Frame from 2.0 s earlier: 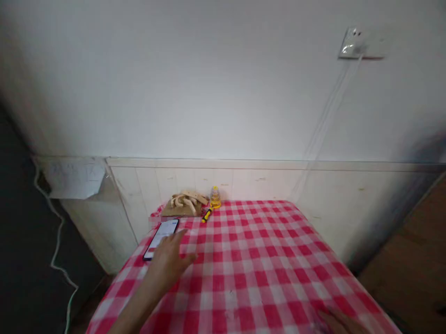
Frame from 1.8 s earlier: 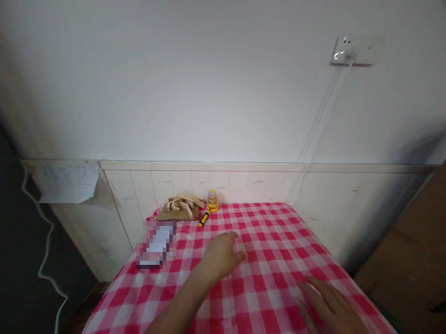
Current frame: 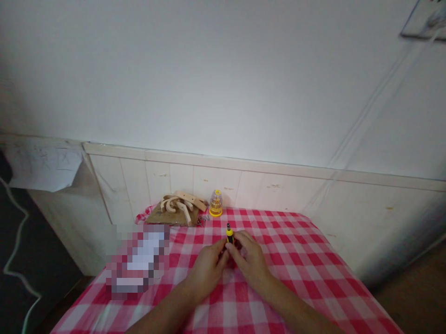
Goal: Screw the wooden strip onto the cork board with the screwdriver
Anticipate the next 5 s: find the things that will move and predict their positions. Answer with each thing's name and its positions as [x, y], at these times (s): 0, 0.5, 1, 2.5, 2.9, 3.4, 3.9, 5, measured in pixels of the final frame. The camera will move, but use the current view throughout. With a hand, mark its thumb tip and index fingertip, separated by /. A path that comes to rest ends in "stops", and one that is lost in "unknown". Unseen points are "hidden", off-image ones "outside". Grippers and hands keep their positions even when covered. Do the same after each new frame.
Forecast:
yellow and black screwdriver: [230, 236] [218, 224] [203, 227] [194, 228] stops
curved wooden hook strip: hidden hidden hidden [185, 194] [189, 184] [205, 196] [224, 236] [211, 232]
left hand: [229, 249]/[236, 248] [231, 260]/[231, 267] [229, 256]/[231, 257] [228, 255]/[230, 248] [224, 249]/[226, 249] [204, 226]/[208, 233] [216, 232]/[221, 246] [209, 224]/[213, 230]
right hand: [229, 243]/[227, 244] [222, 229]/[223, 234] [209, 230]/[211, 232] [184, 200]/[190, 197] [187, 193]/[192, 192] [206, 174]/[203, 181] [223, 224]/[225, 220] [214, 243]/[215, 242]

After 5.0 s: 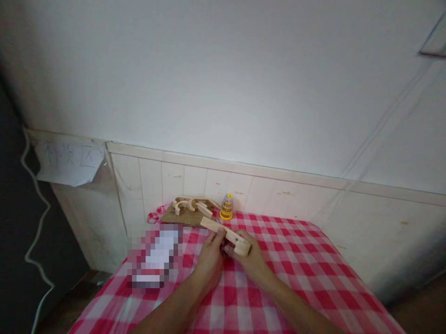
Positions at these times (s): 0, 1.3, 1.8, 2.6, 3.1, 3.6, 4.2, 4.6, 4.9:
curved wooden hook strip: [226, 235] [221, 240] [222, 238] [235, 248] [231, 249] [226, 247] [226, 247] [230, 250] [230, 249]
curved wooden hook strip: [210, 203] [197, 195] [231, 202] [240, 232] [237, 236] [235, 240] [235, 246] [240, 250] [240, 249]
left hand: [225, 226]/[228, 233] [225, 230]/[224, 229] [227, 230]/[225, 233] [233, 232]/[233, 236] [229, 229]/[230, 237] [230, 231]/[231, 234] [237, 236]/[236, 240] [244, 245]/[241, 235] [244, 246]/[237, 231]
right hand: [229, 245]/[231, 244] [200, 194]/[197, 193] [245, 189]/[244, 182] unknown

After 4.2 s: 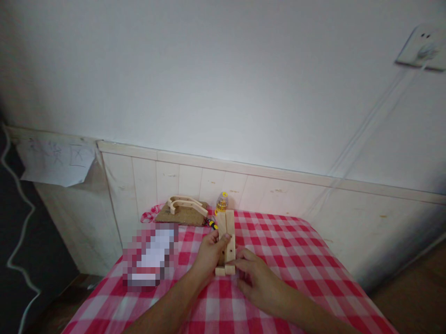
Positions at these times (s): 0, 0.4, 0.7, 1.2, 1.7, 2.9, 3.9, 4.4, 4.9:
curved wooden hook strip: [221, 243] [225, 246] [225, 245] [228, 237] [211, 227] [207, 225] [220, 232] stops
curved wooden hook strip: [230, 242] [234, 245] [234, 244] [237, 237] [218, 224] [213, 221] [228, 230] stops
curved wooden hook strip: [189, 205] [189, 205] [189, 205] [189, 205] [189, 205] [205, 184] [237, 227] stops
left hand: [232, 232]/[231, 236] [238, 240]/[235, 232] [238, 241]/[232, 228] [240, 243]/[239, 239] [224, 227]/[222, 228] [219, 225]/[218, 226] [233, 235]/[233, 231] [233, 234]/[233, 229] [235, 236]/[236, 236]
right hand: [241, 276]/[228, 277] [230, 230]/[227, 229] [226, 231]/[224, 231] [231, 221]/[227, 220] [215, 201]/[214, 204] [220, 183]/[221, 185] [225, 203]/[228, 208] [224, 205]/[227, 207] [228, 216]/[227, 212]

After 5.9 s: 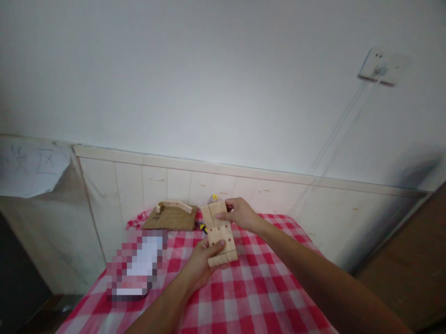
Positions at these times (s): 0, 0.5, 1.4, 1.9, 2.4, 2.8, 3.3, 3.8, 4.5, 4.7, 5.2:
curved wooden hook strip: [211, 237] [209, 238] [197, 236] [196, 235] [198, 236] [204, 238] [207, 240] [209, 241] [231, 228] [238, 216] [238, 218]
curved wooden hook strip: [219, 234] [218, 236] [206, 232] [205, 231] [207, 232] [212, 235] [215, 237] [219, 239] [237, 229] [243, 218] [239, 221]
curved wooden hook strip: [227, 232] [225, 233] [208, 228] [205, 226] [210, 229] [220, 233] [225, 235] [228, 239] [253, 233] [257, 220] [247, 219]
curved wooden hook strip: [174, 205] [174, 205] [174, 205] [173, 204] [202, 185] [251, 191] [234, 234] [237, 238] [258, 235] [261, 223] [251, 221]
left hand: [226, 239]/[227, 239] [228, 240]/[228, 241] [218, 236]/[218, 233] [218, 235]/[217, 232] [220, 236]/[219, 235] [224, 241]/[223, 241] [228, 245]/[228, 235] [231, 249]/[231, 241] [249, 243]/[245, 235] [253, 230]/[248, 224] [244, 227]/[241, 226]
right hand: [216, 217]/[216, 214] [214, 218]/[214, 215] [191, 200]/[193, 200] [184, 206]/[186, 204] [219, 178]/[220, 184] [260, 170]/[262, 181] [224, 207]/[224, 214] [225, 213]/[228, 216] [245, 210]/[245, 213] [248, 203]/[248, 205] [241, 201]/[241, 206]

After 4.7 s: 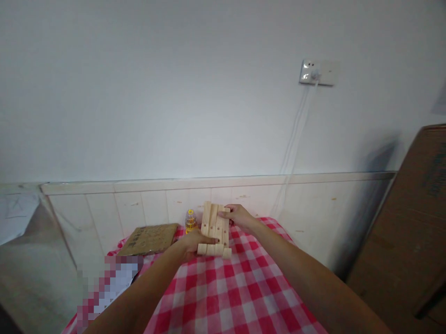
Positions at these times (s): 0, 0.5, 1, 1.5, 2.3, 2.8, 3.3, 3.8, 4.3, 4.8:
curved wooden hook strip: [205, 228] [214, 229] [210, 239] stops
taped brown board with printed characters: [150, 239] [150, 239] [150, 239] [150, 239] [151, 238] [153, 234] [152, 224] [176, 246] [217, 279] [216, 307]
left hand: [221, 241]/[221, 234] [223, 237]/[220, 237] [214, 231]/[212, 236] [194, 229]/[195, 233] [126, 241]/[124, 248] [129, 235]/[127, 230] [125, 232]/[121, 227] [141, 270]/[143, 256] [184, 298]/[184, 278] [189, 297]/[185, 264]
right hand: [217, 213]/[220, 215] [220, 211]/[221, 215] [222, 218]/[222, 219] [235, 218]/[234, 211] [169, 244]/[168, 233] [173, 244]/[170, 235] [175, 238]/[170, 230] [207, 233]/[204, 234] [251, 276]/[245, 261] [259, 316]/[250, 314]

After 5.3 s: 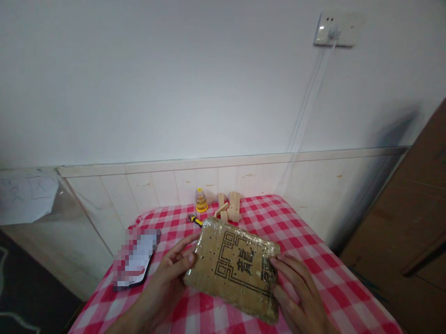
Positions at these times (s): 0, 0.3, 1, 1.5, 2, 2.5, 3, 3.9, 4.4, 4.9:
left hand: [196, 253]/[200, 234] [197, 257]/[200, 238] [203, 261]/[204, 242] [204, 258]/[206, 241] [206, 283]/[201, 236] [208, 278]/[205, 238] [197, 264]/[201, 248] [193, 227]/[195, 220] [197, 230]/[201, 228] [198, 231]/[201, 229]
right hand: [278, 281]/[272, 261] [282, 279]/[272, 273] [286, 256]/[272, 249] [277, 257]/[267, 250] [264, 238]/[264, 235] [252, 236]/[252, 237] [261, 233]/[258, 231] [245, 208]/[242, 206] [243, 212]/[241, 210] [241, 219]/[234, 206]

